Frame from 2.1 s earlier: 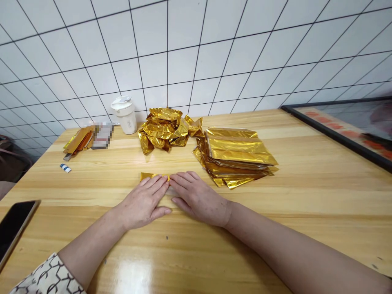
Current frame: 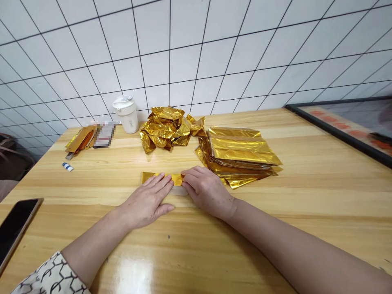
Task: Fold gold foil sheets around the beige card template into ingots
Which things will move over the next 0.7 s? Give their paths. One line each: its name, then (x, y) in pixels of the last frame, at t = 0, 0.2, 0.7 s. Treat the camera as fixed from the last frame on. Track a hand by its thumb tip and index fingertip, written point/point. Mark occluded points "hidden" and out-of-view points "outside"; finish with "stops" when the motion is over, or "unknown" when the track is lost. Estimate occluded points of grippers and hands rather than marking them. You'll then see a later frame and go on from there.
right hand: (182, 180)/(180, 183) (176, 190)/(170, 183) (166, 207)/(166, 179)

